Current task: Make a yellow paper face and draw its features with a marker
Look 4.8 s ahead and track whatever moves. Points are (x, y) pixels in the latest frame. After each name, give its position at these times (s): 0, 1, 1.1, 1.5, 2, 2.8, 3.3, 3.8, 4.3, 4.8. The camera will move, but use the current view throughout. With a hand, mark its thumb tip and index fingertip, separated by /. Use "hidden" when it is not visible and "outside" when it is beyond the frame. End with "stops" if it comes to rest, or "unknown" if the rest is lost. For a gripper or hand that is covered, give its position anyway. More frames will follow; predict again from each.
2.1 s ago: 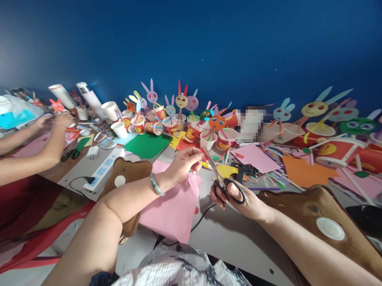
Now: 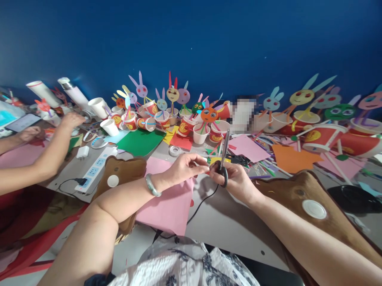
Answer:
black-handled scissors: (223, 161) (226, 157) (229, 155) (220, 161) (220, 162) (208, 170) stops
small red paper piece: (209, 168) (209, 173) (210, 166) (207, 163) (207, 166) (201, 155) stops
left hand: (216, 169)/(206, 167) (218, 176)/(206, 176) (215, 170)/(206, 171) (212, 164)/(204, 165) (212, 165)/(204, 167) (203, 156)/(199, 158) stops
right hand: (206, 173)/(212, 176) (209, 168)/(212, 172) (210, 165)/(213, 171) (206, 171)/(208, 175) (204, 174)/(210, 176) (203, 186)/(207, 184) (202, 185)/(208, 184) (203, 184)/(210, 185) (204, 182)/(210, 184) (204, 180)/(211, 184)

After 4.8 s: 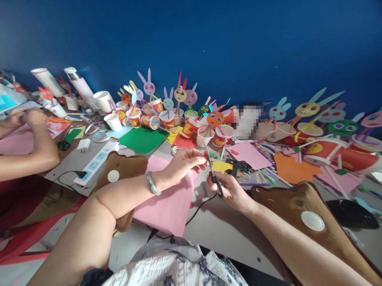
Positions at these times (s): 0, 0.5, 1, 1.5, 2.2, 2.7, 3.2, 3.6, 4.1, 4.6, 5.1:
black-handled scissors: (213, 172) (212, 172) (213, 171) (236, 164) (228, 172) (220, 168) (224, 165) (214, 173) stops
small red paper piece: (207, 157) (205, 158) (204, 158) (217, 176) (216, 194) (213, 178) (212, 173) (207, 160) stops
left hand: (208, 159)/(202, 160) (205, 159)/(199, 160) (204, 159)/(198, 160) (220, 178)/(213, 182) (219, 190)/(215, 194) (218, 185)/(211, 182) (217, 175)/(209, 176) (212, 163)/(205, 166) stops
right hand: (208, 183)/(213, 187) (206, 184)/(213, 188) (207, 182)/(212, 187) (221, 177)/(216, 177) (219, 189)/(218, 187) (212, 182)/(217, 181) (216, 177)/(214, 177) (212, 189)/(208, 185) (208, 190)/(209, 187) stops

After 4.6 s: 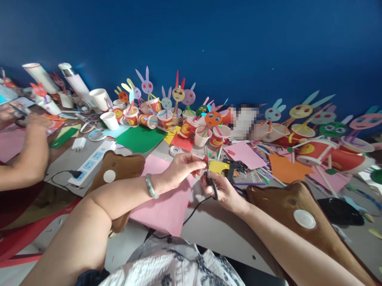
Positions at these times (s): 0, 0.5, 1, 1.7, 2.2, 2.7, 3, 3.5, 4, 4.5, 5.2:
black-handled scissors: (209, 174) (209, 174) (208, 173) (207, 173) (207, 173) (208, 173) (208, 173) (208, 173) (209, 173) (211, 172) (223, 179)
right hand: (205, 188)/(208, 187) (206, 188)/(208, 188) (204, 187)/(208, 188) (202, 187)/(207, 188) (205, 185)/(207, 188) (206, 184)/(207, 188) (206, 184)/(206, 189) (205, 184)/(204, 189) (206, 185)/(206, 189) (209, 185)/(212, 188) (217, 185)/(227, 185)

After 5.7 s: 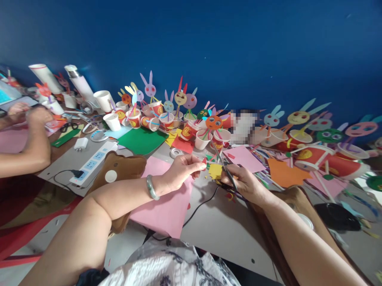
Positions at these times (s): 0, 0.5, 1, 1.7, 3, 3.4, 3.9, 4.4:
black-handled scissors: (226, 170) (215, 172) (211, 175) (211, 175) (219, 169) stops
small red paper piece: (205, 161) (205, 162) (205, 162) (205, 162) (208, 177) (207, 174) (209, 176) (202, 167)
left hand: (209, 164)/(200, 168) (210, 164)/(202, 169) (210, 164)/(201, 169) (211, 164)/(202, 170) (214, 172)/(206, 175) (207, 162)/(203, 168) (214, 175)/(207, 176) (205, 163)/(202, 166)
right hand: (221, 179)/(229, 184) (211, 183)/(216, 187) (208, 186)/(213, 190) (208, 187)/(211, 190) (205, 182)/(208, 185) (206, 179)/(209, 184) (205, 180)/(209, 183) (213, 173)/(226, 179)

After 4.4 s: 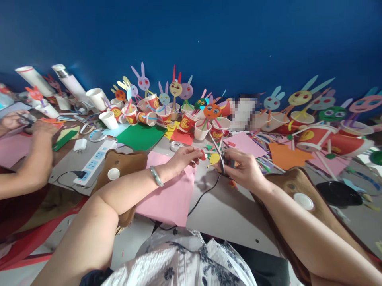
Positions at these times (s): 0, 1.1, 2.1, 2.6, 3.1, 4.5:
black-handled scissors: (221, 156) (258, 165) (252, 165) stops
small red paper piece: (203, 157) (205, 173) (204, 174) (204, 171) (203, 172) (189, 176)
left hand: (206, 153)/(203, 157) (205, 175)/(205, 176) (203, 173)/(203, 173) (202, 172)/(204, 170) (204, 173)/(204, 168) (189, 168)/(175, 171)
right hand: (214, 162)/(227, 167) (256, 164)/(261, 163) (254, 167)/(261, 167) (216, 187)/(215, 183) (205, 197)/(206, 189) (202, 208)/(199, 178)

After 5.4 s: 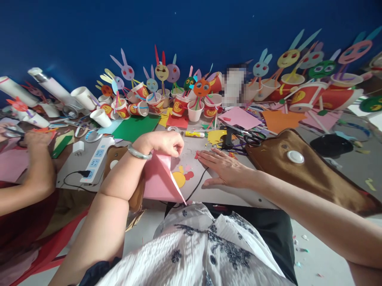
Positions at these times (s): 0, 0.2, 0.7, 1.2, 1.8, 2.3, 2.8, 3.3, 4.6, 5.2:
large pink paper sheet: (161, 178) (161, 179) (161, 179) (161, 180) (161, 179) (162, 180) (163, 181) (164, 182) stops
yellow paper circle: (178, 179) (178, 179) (178, 179) (178, 179) (180, 177) (183, 170) (203, 162) (207, 156) (200, 161) (200, 161)
black power cord: (201, 178) (201, 178) (201, 178) (201, 178) (201, 178) (201, 178) (201, 178) (201, 178) (193, 182) (198, 183)
left hand: (174, 154)/(175, 157) (174, 154)/(176, 158) (171, 153)/(175, 157) (172, 155)/(175, 159) (168, 152)/(173, 156) (170, 155)/(174, 158) (175, 163)/(177, 164) (180, 166)/(179, 166) (180, 164)/(181, 167) (177, 168)/(180, 168)
right hand: (203, 186)/(193, 157) (199, 187)/(189, 158) (201, 168)/(197, 162) (180, 182)/(182, 175) (178, 183)/(178, 175) (181, 170)/(185, 173) (203, 162)/(198, 156) (206, 152)/(209, 156) (199, 186)/(200, 186) (202, 176)/(204, 179)

